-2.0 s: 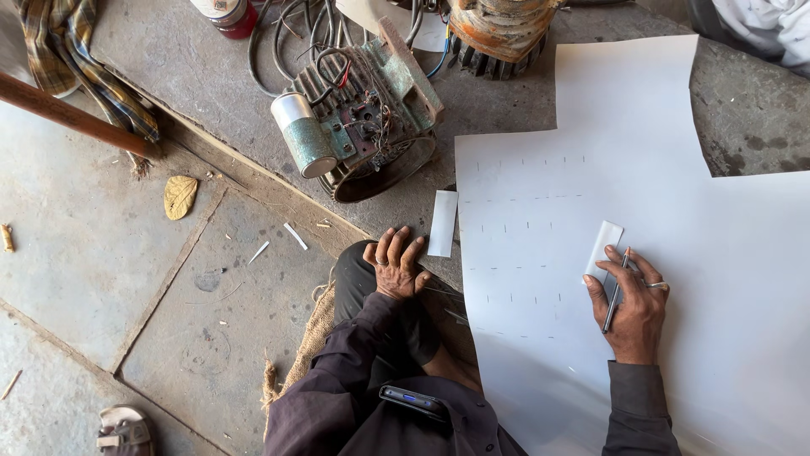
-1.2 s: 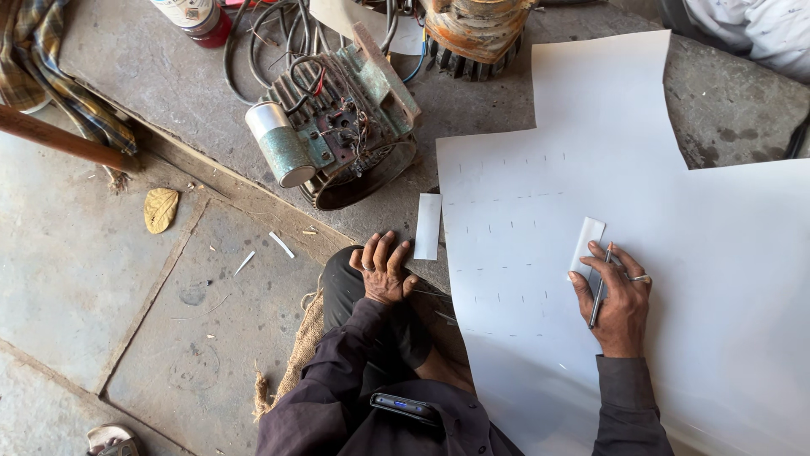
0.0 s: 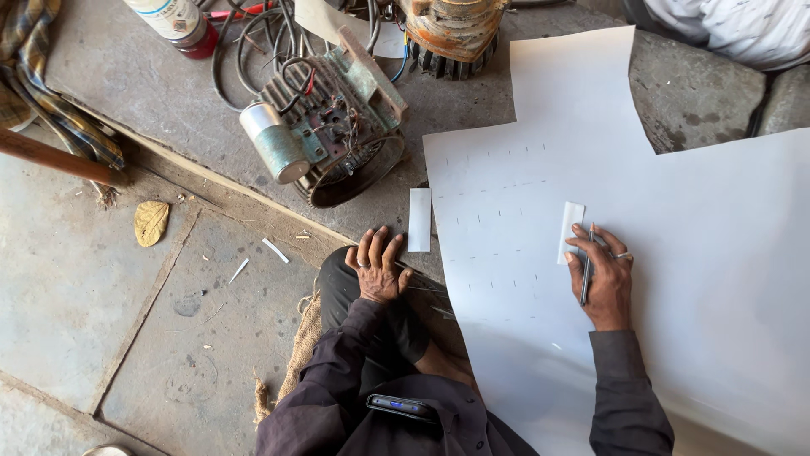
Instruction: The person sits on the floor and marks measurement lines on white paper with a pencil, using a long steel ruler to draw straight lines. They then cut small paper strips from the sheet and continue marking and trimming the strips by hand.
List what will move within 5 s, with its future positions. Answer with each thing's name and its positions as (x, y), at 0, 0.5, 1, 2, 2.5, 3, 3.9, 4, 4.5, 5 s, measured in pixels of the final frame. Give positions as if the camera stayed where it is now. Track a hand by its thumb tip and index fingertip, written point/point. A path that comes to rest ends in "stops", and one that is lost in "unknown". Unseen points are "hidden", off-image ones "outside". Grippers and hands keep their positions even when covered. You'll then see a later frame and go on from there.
folded white paper strip: (571, 233) (557, 264) (476, 190) (457, 190) (455, 197) (457, 201) (458, 208) stops
pencil: (587, 265) (571, 280) (491, 202) (470, 205) (469, 212) (468, 212) (470, 220) stops
left hand: (415, 252)/(397, 216) (431, 305)/(419, 279) (440, 235)/(443, 220) (455, 209)/(450, 180) (454, 217)/(447, 186) (430, 201)/(437, 186) (435, 209)/(440, 197) (435, 210)/(440, 198) (448, 234)/(454, 219) (455, 234)/(450, 205)
right hand: (558, 242)/(561, 232) (559, 275)/(560, 263) (480, 201)/(476, 188) (459, 202)/(457, 192) (457, 210)/(455, 199) (457, 212)/(454, 201) (459, 218)/(455, 207) stops

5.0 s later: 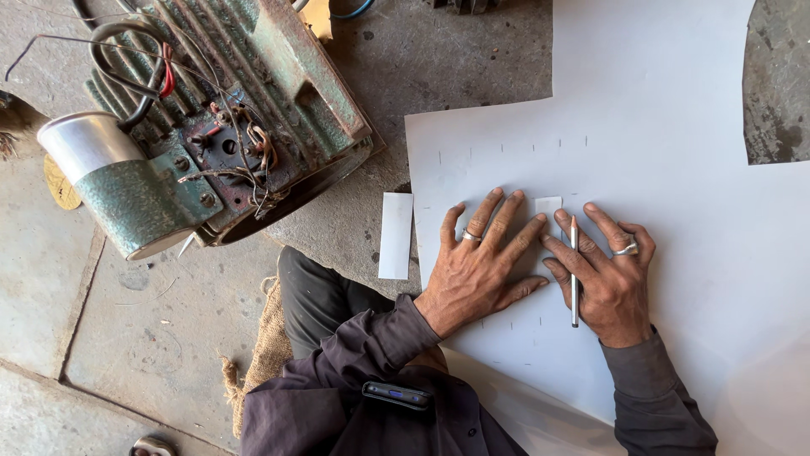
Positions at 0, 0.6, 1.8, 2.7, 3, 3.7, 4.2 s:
folded white paper strip: (548, 237) (553, 250) (556, 263) (558, 258) (559, 256) (561, 264) (560, 271)
pencil: (575, 271) (580, 285) (584, 297) (586, 289) (586, 286) (587, 295) (586, 301)
left hand: (545, 288)/(543, 220) (550, 301)/(544, 231) (554, 314)/(548, 243) (484, 328)/(490, 324) (501, 337)/(516, 337) (479, 321)/(496, 318) (480, 324)/(498, 322)
right hand: (547, 259)/(546, 238) (550, 271)/(551, 250) (554, 282)/(556, 261) (558, 274)/(558, 255) (558, 271)/(558, 254) (558, 280)/(559, 262) (558, 286)/(559, 268)

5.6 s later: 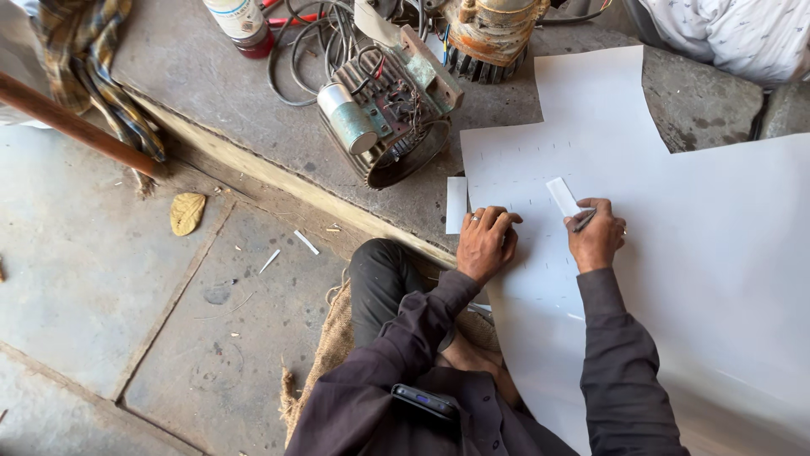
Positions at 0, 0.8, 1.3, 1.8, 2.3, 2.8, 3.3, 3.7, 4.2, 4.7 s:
folded white paper strip: (564, 200) (580, 288) (573, 318) (544, 364) (459, 353) (321, 341) (403, 322) (484, 295) (533, 359) (745, 408)
pencil: (585, 220) (616, 314) (612, 346) (583, 387) (511, 366) (532, 370) outside outside outside outside
large white paper sheet: (645, 241) (645, 241) (645, 241) (645, 241) (645, 241) (645, 241) (645, 241) (687, 281) (683, 341) (722, 452)
left hand: (509, 230)/(515, 218) (455, 309)/(457, 297) outside (500, 405)/(505, 387) (457, 360)/(456, 349) (324, 355)/(333, 345) (413, 341)/(414, 330) (494, 302)/(493, 305) (544, 375)/(538, 369) (754, 434)/(732, 435)
right hand: (568, 220)/(585, 202) (596, 306)/(615, 307) (591, 337)/(610, 338) (562, 385)/(580, 382) (491, 361)/(499, 356) (515, 370)/(504, 366) (540, 445)/(519, 441) (573, 445)/(551, 427) outside outside

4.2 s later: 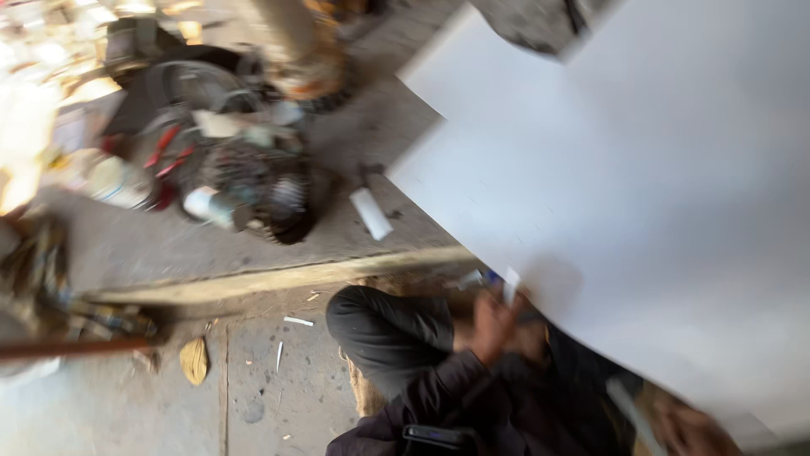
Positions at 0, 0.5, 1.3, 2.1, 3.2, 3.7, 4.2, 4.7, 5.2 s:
folded white paper strip: (510, 285) (592, 225) hidden (418, 252) (467, 218) stops
flat white paper strip: (371, 213) (371, 213) (371, 213) (371, 213) (371, 213) (371, 213) (355, 240) (349, 251) (431, 201)
pencil: (655, 413) outside hidden hidden hidden (504, 112) (510, 104) (467, 187) (471, 195)
large white paper sheet: (626, 196) (724, 267) (574, 172) stops
long steel ruler: (635, 415) (659, 447) hidden (707, 282) (467, 117) (458, 117) (473, 132) (448, 112) (448, 112)
left hand: (525, 291)/(522, 290) (593, 234)/(593, 243) (477, 307)/(492, 319) (420, 254)/(414, 247) (450, 224)/(412, 197) (447, 223)/(415, 196) (379, 266)/(356, 272) (380, 271)/(364, 281) (447, 235)/(435, 222)
right hand: (668, 369)/(649, 345) outside (515, 353)/(513, 341) (589, 161)/(580, 160) (552, 60)/(559, 59) (497, 126)/(504, 104) (505, 121)/(513, 100) (454, 194)/(454, 179) (456, 211)/(457, 191)

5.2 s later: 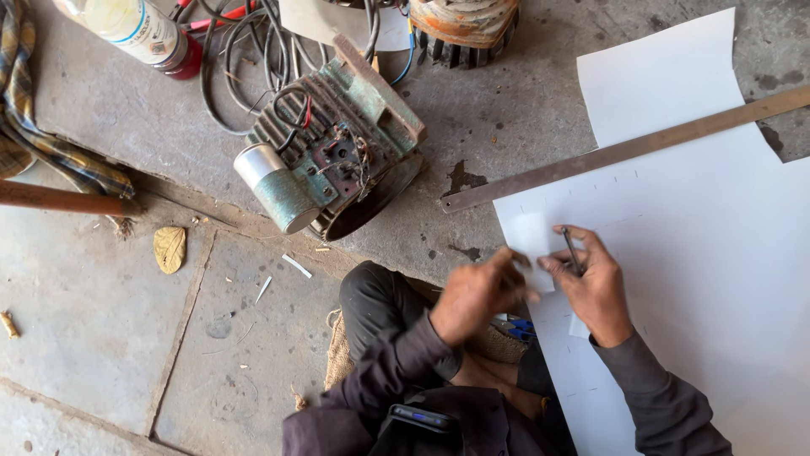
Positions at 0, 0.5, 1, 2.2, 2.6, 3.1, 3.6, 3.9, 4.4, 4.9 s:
flat white paper strip: (534, 251) (524, 237) (510, 218) (506, 218) (501, 220) (499, 221) (499, 223) stops
pencil: (571, 251) (529, 258) (552, 229) (540, 230) (538, 233) (537, 235) (541, 240) (539, 243) (628, 129) (653, 145)
long steel ruler: (629, 149) (634, 129) (575, 141) (575, 141) (575, 141) (575, 141) (575, 141) (575, 141) (589, 141) (599, 139)
left hand: (521, 283)/(517, 263) (481, 170)/(470, 165) (508, 245)/(503, 209) (509, 251)/(499, 213) (505, 255)/(495, 215) (502, 254)/(491, 216) (504, 262)/(492, 223) stops
right hand: (544, 260)/(555, 234) (532, 266)/(528, 236) (535, 242)/(538, 211) (521, 261)/(533, 217) (518, 264)/(530, 219) (517, 265)/(529, 220) (520, 266)/(531, 224) (521, 271)/(531, 229) (606, 149)/(618, 128) (616, 167)/(631, 153)

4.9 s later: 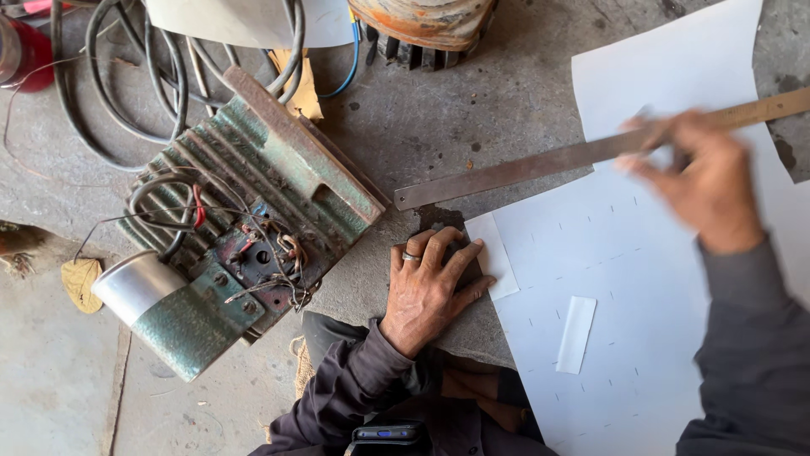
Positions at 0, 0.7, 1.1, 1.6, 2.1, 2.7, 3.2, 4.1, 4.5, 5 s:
flat white paper strip: (494, 255) (491, 254) (538, 238) (543, 239) (544, 241) (543, 241) (543, 240) (587, 227) stops
pencil: (664, 139) (662, 248) (643, 254) (587, 268) (585, 261) (586, 261) (589, 259) (661, 213) (630, 228) (632, 229)
left hand: (491, 285)/(476, 243) (492, 285)/(476, 241) (537, 268)/(525, 223) (545, 271)/(532, 227) (543, 272)/(530, 229) (543, 274)/(530, 229) (543, 273)/(530, 228) (582, 255)/(574, 213) (585, 254)/(577, 218) (589, 259)/(574, 220)
right hand: (618, 165)/(637, 147) (629, 252)/(648, 231) (618, 252)/(636, 237) (564, 278)/(581, 260) (560, 281)/(579, 260) (559, 282)/(576, 260) (562, 277)/(580, 257) (630, 214)/(640, 206) (598, 263)/(616, 223) (598, 268)/(614, 224)

